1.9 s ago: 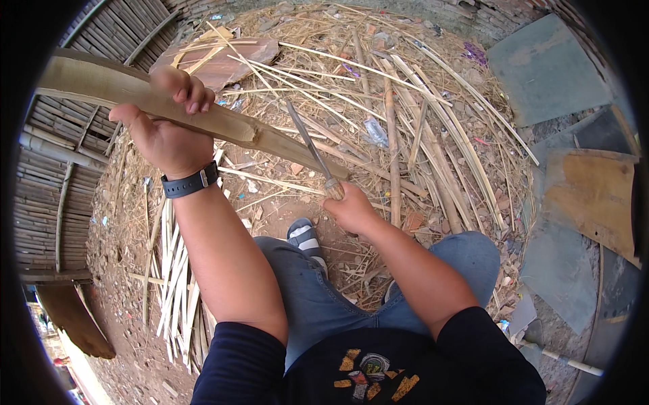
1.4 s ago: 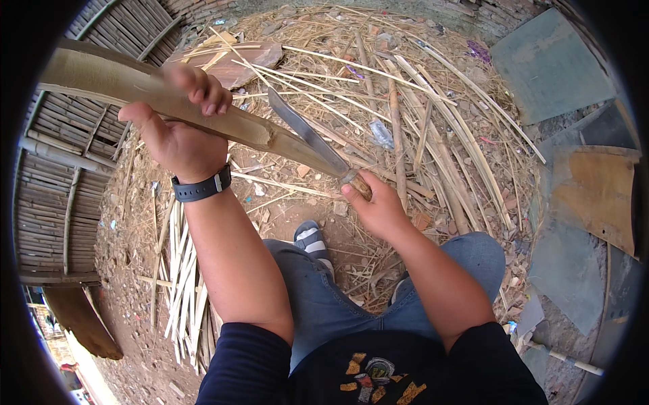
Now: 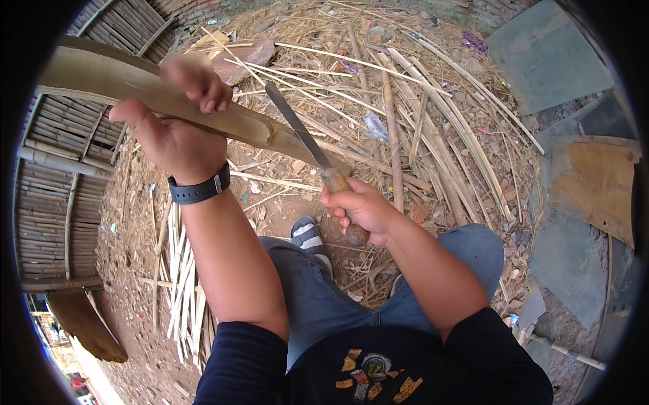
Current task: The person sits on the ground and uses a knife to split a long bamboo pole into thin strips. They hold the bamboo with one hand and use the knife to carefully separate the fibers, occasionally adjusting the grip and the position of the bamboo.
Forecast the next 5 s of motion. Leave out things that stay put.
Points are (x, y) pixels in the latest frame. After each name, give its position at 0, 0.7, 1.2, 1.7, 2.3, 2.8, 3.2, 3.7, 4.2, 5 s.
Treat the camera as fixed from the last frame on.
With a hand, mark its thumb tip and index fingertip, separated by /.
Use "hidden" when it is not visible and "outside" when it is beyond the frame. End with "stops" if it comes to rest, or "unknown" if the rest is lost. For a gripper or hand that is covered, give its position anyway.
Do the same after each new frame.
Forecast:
long split bamboo slat: (223, 120) (207, 118) (205, 122) (207, 119) (211, 120) (214, 120) (216, 118) (219, 118) (219, 121) (228, 119)
long knife with wooden handle: (315, 152) (309, 153) (311, 153) (308, 152) (302, 153) (304, 152) (306, 146) (299, 137) (297, 141) (294, 139)
right hand: (324, 200)/(325, 195) (320, 208)/(320, 201) (322, 206)/(322, 199) (320, 207)/(321, 200) (319, 210)/(319, 202) (319, 208)/(320, 201) (321, 203)/(322, 193) (319, 195)/(329, 184) (322, 198)/(331, 171) (321, 200)/(331, 167)

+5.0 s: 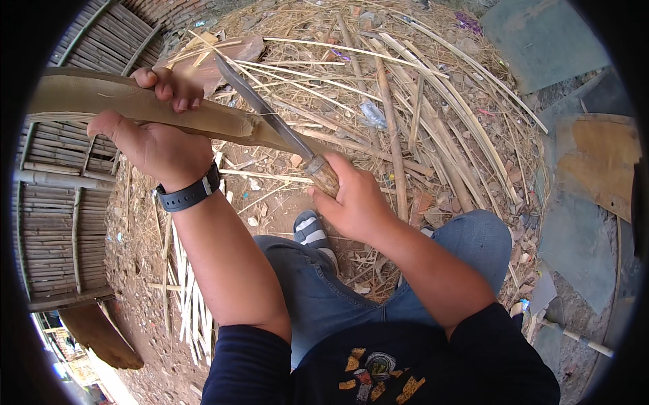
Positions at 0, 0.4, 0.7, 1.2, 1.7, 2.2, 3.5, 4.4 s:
long knife with wooden handle: (285, 133) (295, 139) (325, 153) (320, 162) (335, 170) (319, 164) (332, 166) (299, 154)
left hand: (84, 137)/(153, 82) (81, 138)/(148, 89) (78, 145)/(145, 93) (77, 151)/(138, 103) (81, 139)/(140, 95) (84, 135)/(140, 93) (84, 131)/(142, 89) (83, 132)/(144, 89)
right hand: (318, 193)/(326, 159) (322, 194)/(332, 165) (331, 194)/(339, 177) (325, 209)/(333, 191) (335, 209)/(344, 197) (325, 207)/(336, 191) (335, 203)/(343, 188) (321, 201)/(328, 182)

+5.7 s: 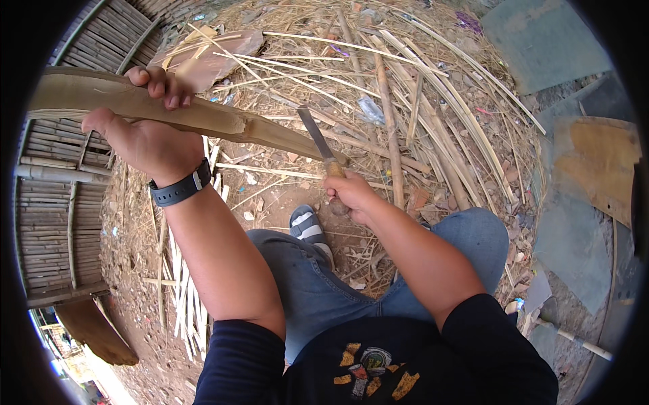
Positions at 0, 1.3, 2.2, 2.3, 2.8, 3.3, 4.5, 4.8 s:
long split bamboo slat: (203, 117) (196, 111) (187, 106) (190, 103) (191, 102) (184, 98) (176, 91) (174, 90)
long knife with wooden handle: (326, 154) (278, 130) (283, 145) (279, 147) (289, 147) (280, 135) (299, 69) (314, 47)
left hand: (78, 130)/(145, 80) (84, 124)/(162, 69) (88, 120)/(164, 65) (88, 120)/(167, 62) (87, 119)/(169, 59) (94, 112)/(179, 55) (92, 112)/(186, 53) (93, 111)/(190, 52)
right hand: (323, 181)/(324, 181) (296, 191)/(292, 176) (283, 200)/(287, 192) (280, 203)/(280, 197) (285, 198)/(285, 194) (272, 181)/(271, 183) (285, 131)/(311, 104) (295, 103)/(322, 81)

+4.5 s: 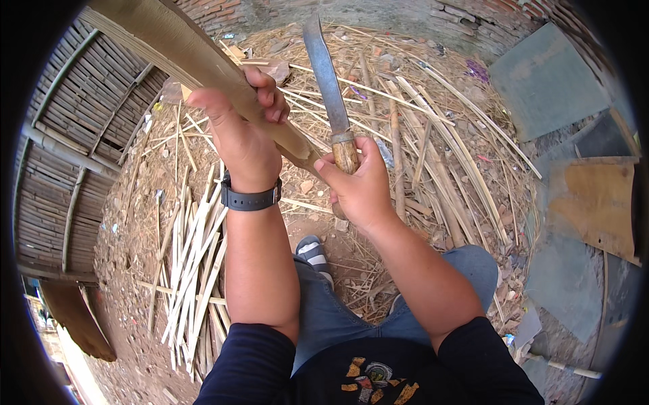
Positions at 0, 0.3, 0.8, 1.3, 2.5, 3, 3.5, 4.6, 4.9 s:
long split bamboo slat: (253, 113) (254, 112) (240, 125) (255, 126) (261, 128) (258, 128) (256, 134) (267, 141) (284, 136)
long knife with wooden handle: (337, 113) (353, 97) (414, 64) (345, 108) (370, 99) (413, 70) (335, 171) (322, 179) (356, 201)
left hand: (177, 105)/(261, 82) (180, 105)/(265, 82) (160, 113)/(241, 93) (161, 113)/(251, 90) (163, 112)/(257, 88) (164, 112)/(249, 89) (159, 113)/(242, 91) (139, 120)/(219, 95) (150, 111)/(239, 88)
right hand: (319, 165)/(342, 144) (332, 142)/(354, 126) (388, 104)/(409, 92) (331, 151)/(350, 131) (346, 139)/(367, 126) (385, 101)/(408, 94) (334, 215)/(349, 199) (329, 228)/(343, 214) (347, 234)/(360, 225)

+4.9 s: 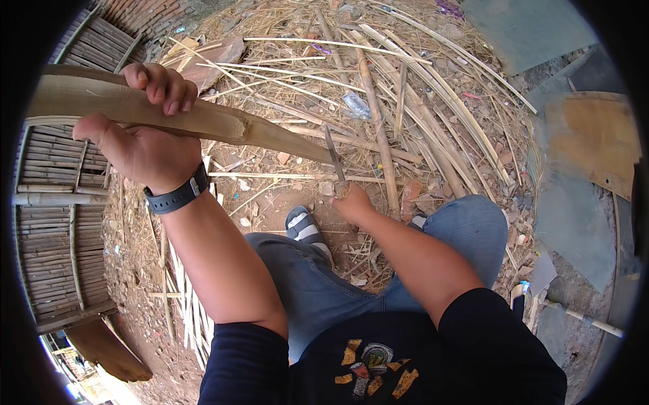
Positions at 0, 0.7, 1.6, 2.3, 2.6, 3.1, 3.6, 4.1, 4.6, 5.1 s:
long split bamboo slat: (203, 120) (189, 131) (193, 136) (179, 151) (180, 150) (180, 147) (185, 140) (193, 133) (201, 133) (211, 127)
long knife with wooden handle: (336, 162) (297, 148) (270, 156) (262, 176) (261, 173) (270, 178) (263, 166) (255, 150) (267, 146) (296, 150)
left hand: (68, 154)/(139, 91) (70, 157)/(121, 107) (77, 151)/(124, 107) (78, 172)/(110, 134) (79, 172)/(111, 135) (77, 171)/(111, 131) (77, 160)/(118, 118) (79, 149)/(125, 103) (80, 150)/(127, 103) (84, 140)/(137, 91)
right hand: (333, 199)/(345, 187) (307, 188)/(324, 172) (294, 208)/(305, 191) (290, 221)/(295, 202) (292, 218)/(296, 199) (297, 222)/(301, 205) (293, 214)/(297, 193) (287, 202)/(292, 180) (289, 198)/(297, 175) (306, 198)/(315, 183)

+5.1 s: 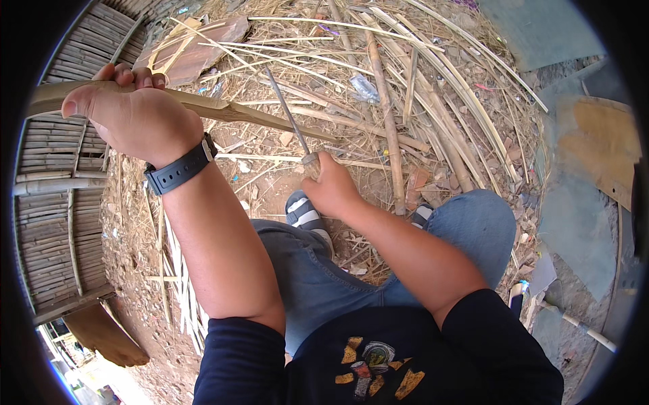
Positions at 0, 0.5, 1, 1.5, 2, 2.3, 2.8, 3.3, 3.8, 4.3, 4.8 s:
long split bamboo slat: (201, 105) (201, 104) (194, 104) (180, 117) (172, 124) (156, 128) (195, 75) (219, 64) (221, 69) stops
long knife with wooden handle: (297, 132) (302, 135) (306, 135) (297, 141) (303, 149) (286, 103) (409, 24) (523, 48) (505, 39) (502, 37) (495, 39)
left hand: (63, 128)/(120, 70) (63, 127)/(121, 70) (54, 129)/(112, 70) (46, 157)/(94, 92) (46, 160)/(84, 109) (33, 245)/(40, 190) (59, 289)/(51, 261) (65, 254)/(63, 235) (65, 252)/(62, 233) (63, 247)/(62, 229) (69, 234)/(69, 214)
right hand: (306, 183)/(316, 167) (307, 183)/(318, 170) (315, 181)/(325, 166) (305, 190)/(316, 177) (309, 192)/(319, 181) (297, 167)/(311, 148) (428, 80)/(442, 63) (503, 61)/(502, 67) (484, 63)/(489, 67) (480, 62)/(487, 65) (471, 64)/(478, 65)

